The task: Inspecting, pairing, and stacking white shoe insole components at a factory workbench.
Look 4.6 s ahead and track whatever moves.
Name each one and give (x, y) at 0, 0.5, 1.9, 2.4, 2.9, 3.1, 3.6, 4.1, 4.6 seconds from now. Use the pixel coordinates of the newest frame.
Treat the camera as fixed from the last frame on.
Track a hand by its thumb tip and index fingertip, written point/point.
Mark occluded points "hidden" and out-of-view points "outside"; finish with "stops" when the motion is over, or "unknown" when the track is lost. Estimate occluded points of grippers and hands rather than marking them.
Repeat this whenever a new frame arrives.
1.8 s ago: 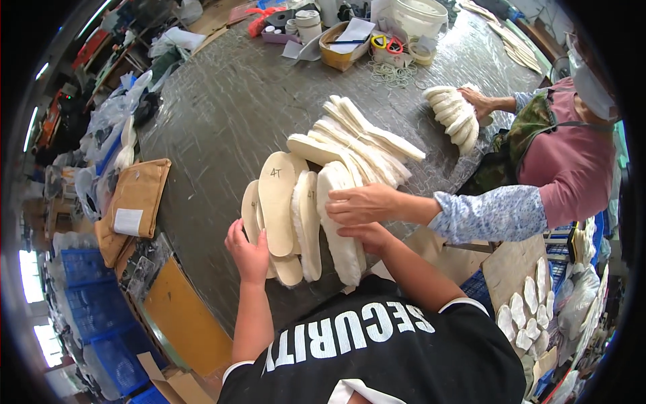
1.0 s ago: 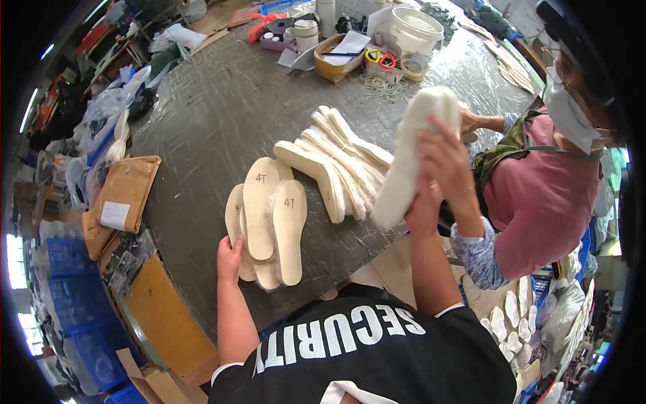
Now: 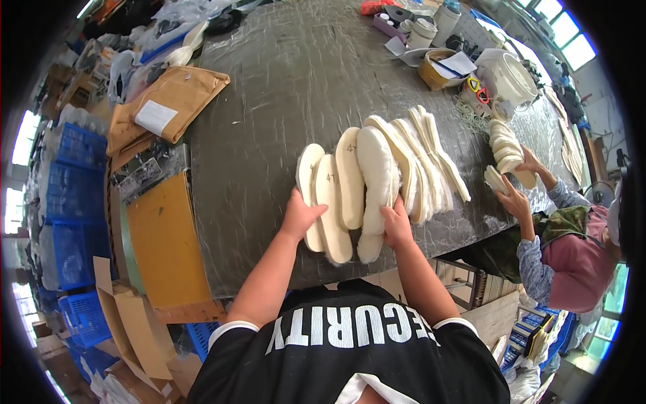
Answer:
stack of white fleece insoles: (345, 194) (351, 189) (342, 205) (344, 209) (339, 222) (339, 226) (334, 229) (324, 246) (325, 238)
left hand: (323, 204)/(307, 185) (345, 196)/(332, 179) (333, 227)/(328, 231) (345, 246)/(332, 236) (315, 260)/(317, 238) (322, 263)/(318, 231) (331, 255)/(314, 222) (306, 207)/(286, 183) (284, 261)/(282, 247)
right hand: (380, 210)/(387, 186) (369, 222)/(378, 194) (374, 205)/(374, 194) (358, 202)/(366, 194) (365, 221)/(347, 185) (361, 230)/(334, 199) (347, 237)/(336, 221) (341, 246)/(339, 238) (357, 254)/(343, 202)

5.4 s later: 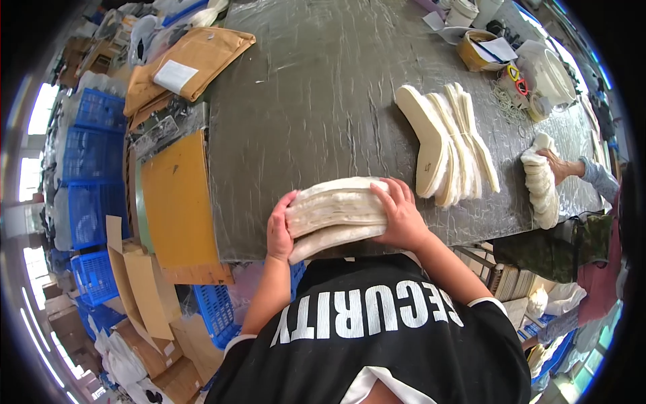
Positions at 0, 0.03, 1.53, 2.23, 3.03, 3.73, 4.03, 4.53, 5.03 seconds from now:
stack of white fleece insoles: (337, 214) (338, 214) (354, 179) (345, 182) (365, 203) (362, 214) (364, 213) (373, 217) (381, 206)
left hand: (269, 217)/(290, 196) (268, 215)/(292, 194) (322, 185)/(345, 145) (311, 195)/(319, 149) (291, 177)/(307, 166) (301, 165)/(326, 174) (344, 187)/(344, 181) (355, 220)/(362, 206) (355, 228)/(378, 184)
right hand: (372, 231)/(372, 184) (374, 229)/(375, 181) (357, 205)/(385, 169) (355, 189)/(360, 174) (383, 215)/(383, 184) (386, 243)/(401, 198) (387, 242)/(399, 201) (387, 239)/(402, 199) (387, 235)/(407, 192)

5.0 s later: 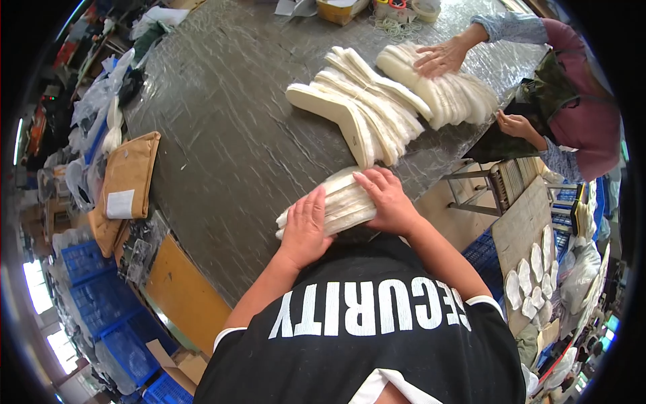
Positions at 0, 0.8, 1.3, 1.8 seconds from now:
stack of white fleece insoles: (338, 204) (379, 197) (492, 148) (526, 120)
left hand: (332, 236)/(322, 190) (368, 207)/(368, 172) (393, 54)/(393, 54) (402, 42)/(399, 42)
right hand: (362, 222)/(352, 178) (388, 217)/(388, 201) (495, 175)/(488, 147) (522, 94)/(527, 95)

